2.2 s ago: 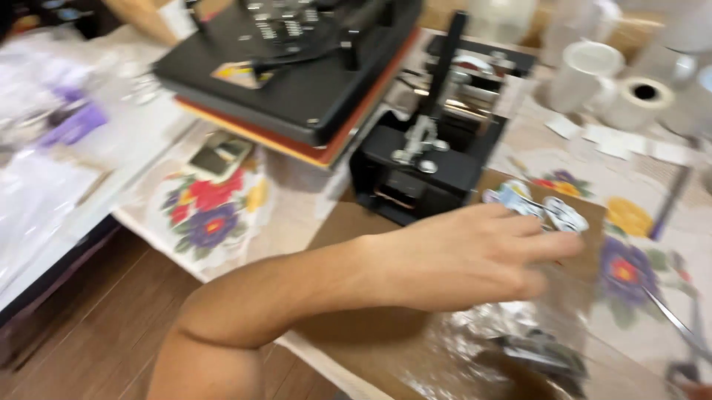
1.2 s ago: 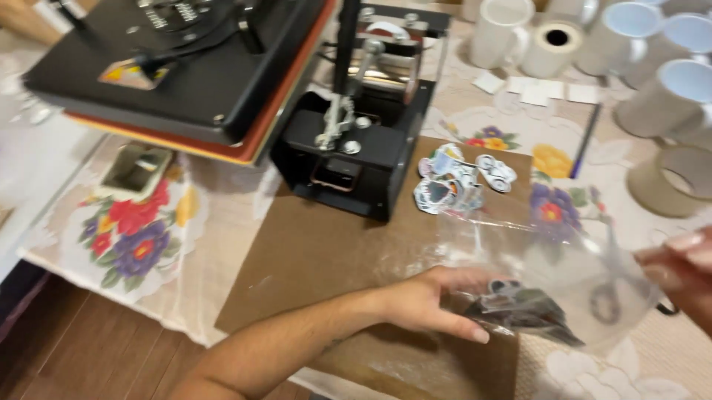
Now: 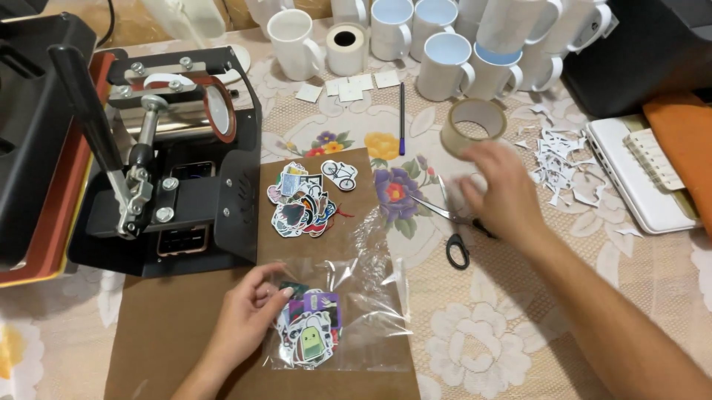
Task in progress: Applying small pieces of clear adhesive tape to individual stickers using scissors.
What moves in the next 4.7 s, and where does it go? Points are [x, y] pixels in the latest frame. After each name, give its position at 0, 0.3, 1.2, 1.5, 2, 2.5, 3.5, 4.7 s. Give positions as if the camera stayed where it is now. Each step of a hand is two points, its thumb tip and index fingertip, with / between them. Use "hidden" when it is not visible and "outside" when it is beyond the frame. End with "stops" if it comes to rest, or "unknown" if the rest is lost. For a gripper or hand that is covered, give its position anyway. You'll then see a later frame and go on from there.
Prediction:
clear plastic bag of stickers: [337, 316] [336, 355] stops
roll of clear packing tape: [474, 127] [468, 126] [449, 276] [440, 272] [434, 273] [431, 278] [392, 282] [377, 281]
left hand: [288, 293]/[288, 271] [272, 306]/[266, 282] [378, 303]/[385, 276] [372, 307]/[378, 292] [366, 308]/[376, 299] [371, 302]/[380, 298] [369, 293]/[378, 286] [357, 277]/[370, 273]
right hand: [457, 179]/[456, 154] [463, 157]/[464, 150] [447, 314]/[432, 309] [444, 314]/[425, 305] [439, 312]/[418, 302] [435, 317]/[425, 310] [387, 323]/[386, 307] [378, 323]/[392, 305]

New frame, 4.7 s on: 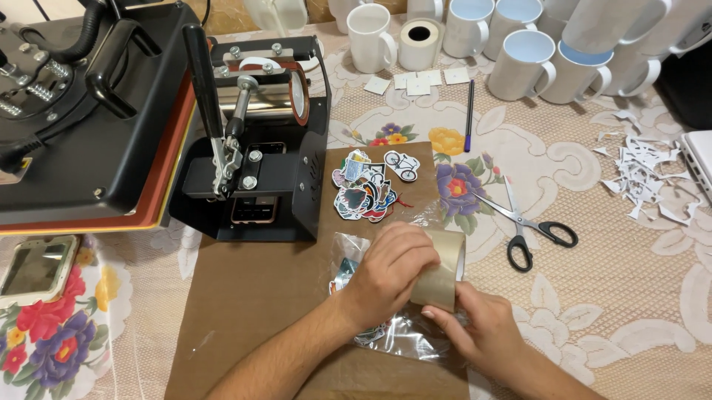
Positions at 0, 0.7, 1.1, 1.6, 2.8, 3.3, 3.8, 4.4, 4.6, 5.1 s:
roll of clear packing tape: [438, 269] [454, 256] [465, 258] [453, 271] hidden hidden [452, 266] [450, 261] stops
black-handled scissors: [520, 221] [520, 221] [520, 221] [520, 221] [520, 231] [521, 242] [583, 259] [555, 250] [545, 252] [549, 248]
left hand: [422, 261]/[434, 260] [483, 326]/[478, 315] [479, 266]/[509, 255] [447, 249]/[451, 255] [472, 240]/[465, 265] [453, 255]/[455, 271] [465, 210]/[483, 225] [459, 193]/[481, 214] [461, 195]/[483, 215] [470, 192]/[488, 211]
right hand: [429, 313]/[444, 299] [453, 287]/[451, 265] [446, 294]/[449, 282] [426, 292]/[449, 299] [531, 249]/[533, 221] [534, 253]/[535, 233] [578, 302]/[577, 261] [565, 289]/[574, 251] [560, 293]/[566, 257] [559, 288]/[569, 254]

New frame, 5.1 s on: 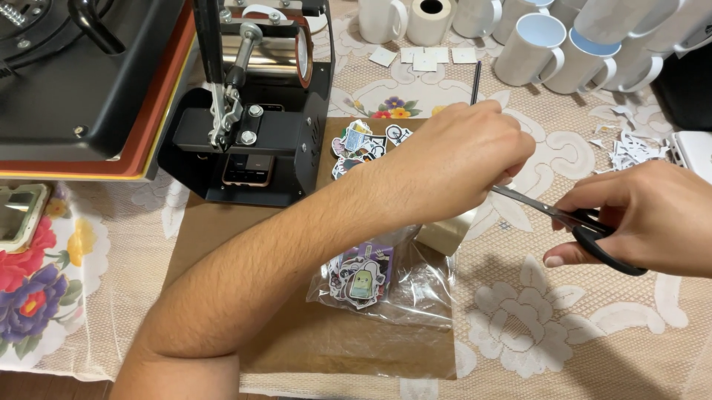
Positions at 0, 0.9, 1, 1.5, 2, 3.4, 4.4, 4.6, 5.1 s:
black-handled scissors: [556, 212] [552, 212] [548, 212] [549, 214] [544, 216] [538, 245] [537, 238] [529, 232] [527, 229]
left hand: [476, 160]/[493, 180] [297, 204]/[298, 166] [296, 197]/[292, 165] [297, 179]/[290, 146] [348, 211]/[330, 155] [481, 206]/[474, 205] [426, 179]/[411, 174] [329, 167]/[308, 169] [303, 163]/[283, 162]
right hand: [549, 263]/[561, 232] [554, 256]/[555, 220] [553, 255]/[554, 219] [553, 257]/[553, 222] [546, 259]/[555, 222] [531, 284]/[557, 262] [534, 280]/[548, 252] [530, 276]/[544, 250] [529, 274]/[542, 248]

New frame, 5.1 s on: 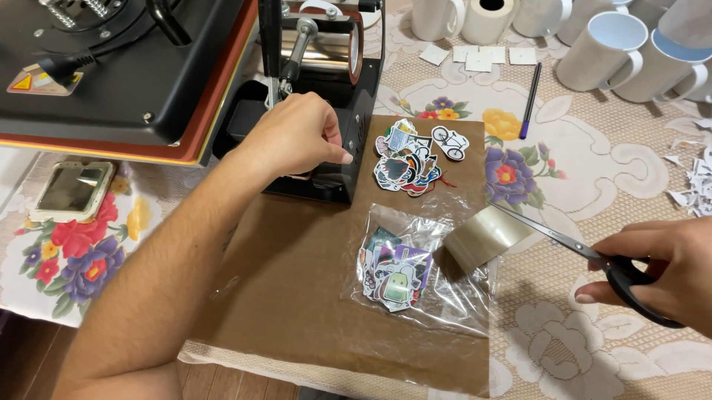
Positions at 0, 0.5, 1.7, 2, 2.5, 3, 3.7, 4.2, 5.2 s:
roll of clear packing tape: [485, 238] [485, 238] [497, 237] [514, 235] [506, 241] [494, 229] [491, 237] [491, 238] [488, 231]
black-handled scissors: [593, 256] [591, 256] [565, 264] [526, 238] [540, 225] [658, 263] [623, 228] [633, 233] [620, 236]
left hand: [347, 162]/[329, 160] [415, 190]/[411, 140] [535, 211]/[528, 207] [543, 206]/[534, 205] [559, 201]/[555, 202] [550, 173]/[538, 178] [554, 187]/[541, 194] [558, 186]/[545, 190] [350, 193]/[336, 199]
right hand: [581, 299]/[598, 272] [578, 294]/[595, 263] [496, 280]/[538, 276] [479, 249]/[501, 246] [506, 229]/[518, 242] [624, 326]/[637, 275] [609, 294]/[621, 249] [617, 294]/[627, 247] [612, 294]/[613, 244]

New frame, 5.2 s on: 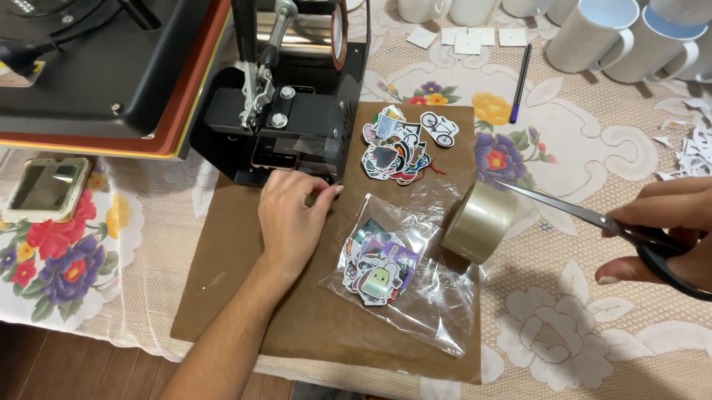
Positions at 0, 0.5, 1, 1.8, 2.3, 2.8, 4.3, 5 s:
black-handled scissors: [612, 224] [613, 226] [606, 224] [672, 208] [603, 229] [598, 231] [589, 233] [604, 211]
left hand: [339, 187]/[324, 193] [335, 182]/[319, 185] [436, 246]/[411, 204] [516, 201]/[508, 198] [530, 195]/[522, 196] [529, 192]/[519, 194] [396, 141]/[390, 83] [512, 198]/[513, 192]
right hand: [604, 283]/[604, 232] [606, 284]/[604, 231] [593, 272]/[610, 227] [659, 230]/[696, 211] [585, 281]/[613, 246] [581, 283]/[604, 247] [578, 276]/[598, 240] [643, 188]/[661, 218]

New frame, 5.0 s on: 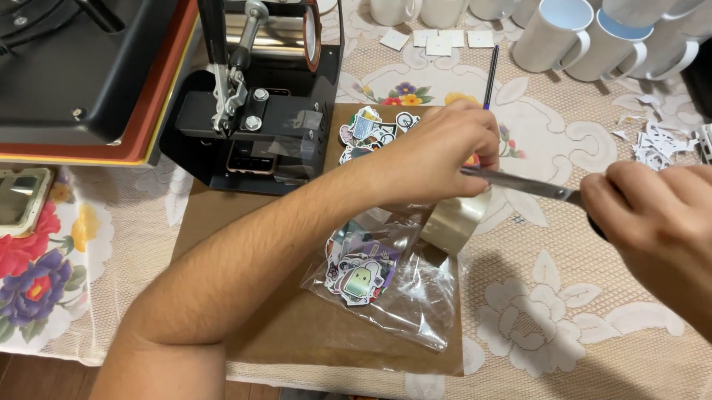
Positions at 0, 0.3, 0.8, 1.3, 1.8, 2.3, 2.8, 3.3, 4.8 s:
black-handled scissors: [567, 194] [596, 216] [566, 204] [554, 197] [559, 201] [562, 201] [553, 207] [547, 209] [573, 227]
left hand: [483, 186]/[484, 180] [501, 179]/[490, 175] [503, 178]/[492, 175] [503, 179]/[491, 177] [504, 176]/[494, 175] [463, 151]/[450, 148] [323, 205]/[303, 180] [318, 189]/[287, 168] [494, 194]/[484, 191]
right hand: [600, 171]/[617, 198] [581, 266]/[600, 224] [553, 254]/[568, 220] [550, 248]/[554, 216] [552, 247]/[561, 217] [556, 247]/[564, 215] [552, 253]/[555, 221] [545, 255]/[552, 221] [557, 268]/[578, 236]

